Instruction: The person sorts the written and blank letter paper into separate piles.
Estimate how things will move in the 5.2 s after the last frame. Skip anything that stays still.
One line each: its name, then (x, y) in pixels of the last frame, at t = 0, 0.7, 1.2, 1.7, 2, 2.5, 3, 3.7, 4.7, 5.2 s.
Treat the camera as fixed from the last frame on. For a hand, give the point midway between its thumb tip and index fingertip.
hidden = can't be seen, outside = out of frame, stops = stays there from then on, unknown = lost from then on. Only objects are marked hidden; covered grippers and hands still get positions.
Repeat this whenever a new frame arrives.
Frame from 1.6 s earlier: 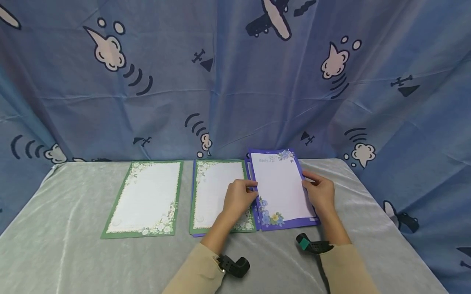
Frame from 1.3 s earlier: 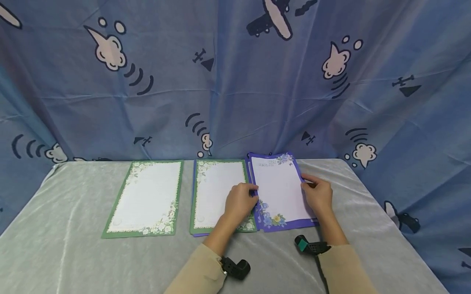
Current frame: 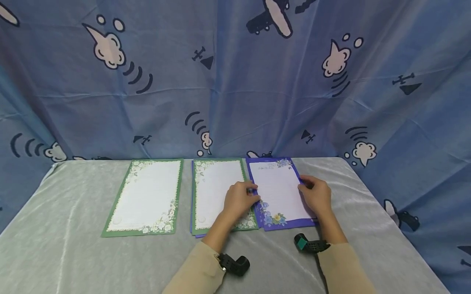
left hand: (266, 192) (265, 191) (267, 190) (267, 190) (265, 189) (232, 185) (210, 187) (210, 191) (213, 194) (213, 195)
right hand: (309, 180) (311, 182) (310, 182) (309, 182) (309, 182) (308, 181) (309, 181) (309, 181) (284, 170) (259, 182)

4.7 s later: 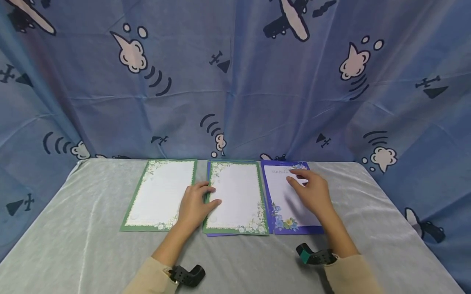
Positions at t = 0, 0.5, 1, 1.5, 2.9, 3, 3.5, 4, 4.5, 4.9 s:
green-bordered floral letter paper: (235, 197) (235, 197) (235, 197) (235, 197) (236, 194) (236, 194) (236, 192) (234, 192) (234, 193) (229, 189)
right hand: (298, 174) (272, 185) (265, 193) (264, 195) (267, 191) (267, 191) (268, 190) (267, 188) (265, 187) (260, 183)

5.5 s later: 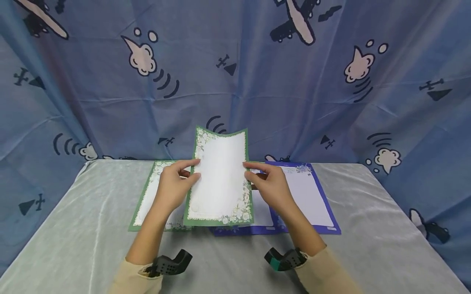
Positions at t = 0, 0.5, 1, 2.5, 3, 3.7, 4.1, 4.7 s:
green-bordered floral letter paper: (220, 177) (202, 169) (186, 164) (174, 181) (173, 183) (171, 190) stops
left hand: (208, 168) (190, 160) (170, 157) (162, 170) (161, 173) (160, 179) (161, 183) (160, 185)
right hand: (252, 168) (233, 162) (223, 159) (208, 176) (206, 181) (202, 188) stops

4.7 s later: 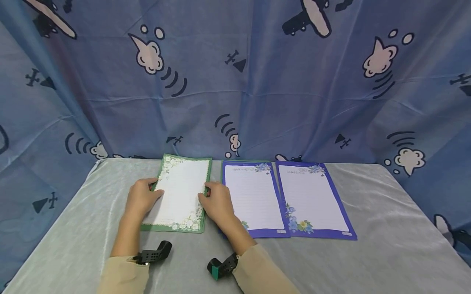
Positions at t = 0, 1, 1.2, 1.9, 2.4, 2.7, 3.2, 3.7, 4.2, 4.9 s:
left hand: (168, 185) (189, 174) (209, 176) (235, 189) (236, 193) stops
right hand: (210, 188) (223, 183) (248, 179) (279, 189) (278, 191) (278, 192) (278, 193) (278, 192) (283, 188) (285, 183)

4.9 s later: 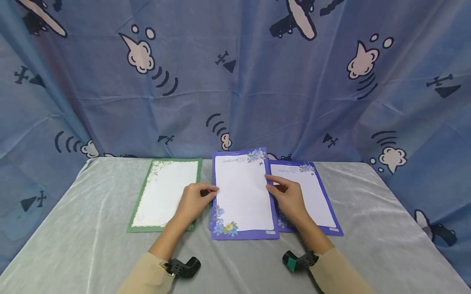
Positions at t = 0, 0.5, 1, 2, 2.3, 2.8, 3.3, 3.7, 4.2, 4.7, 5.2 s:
purple-bordered floral letter paper: (243, 194) (251, 186) (271, 176) (295, 169) (295, 172) (295, 175) (298, 179) (300, 182) (302, 186) (302, 192) (301, 195)
left hand: (225, 191) (235, 178) (256, 170) (277, 168) (278, 168) (279, 169) (282, 174) (281, 178) (280, 183) (280, 188) (281, 192)
right hand: (274, 180) (281, 174) (297, 162) (328, 154) (329, 156) (328, 159) (329, 164) (330, 168) (331, 172) (328, 180) (328, 183)

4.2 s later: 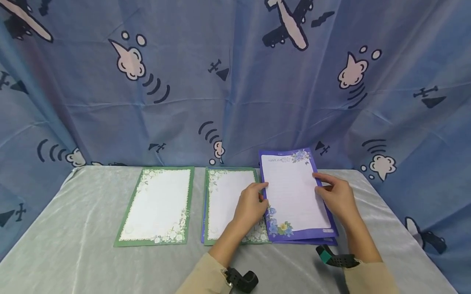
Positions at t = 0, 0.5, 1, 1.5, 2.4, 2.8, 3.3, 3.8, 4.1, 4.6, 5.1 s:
purple-bordered floral letter paper: (295, 194) (295, 200) (295, 204) stops
left hand: (274, 191) (274, 197) (274, 200) (275, 201) (276, 202) (277, 200) (257, 196) (219, 188) (218, 190) (219, 192) (218, 195)
right hand: (323, 180) (321, 188) (321, 191) (321, 194) (322, 192) (321, 192) (320, 192) (320, 192) (321, 193) (299, 181) (262, 200)

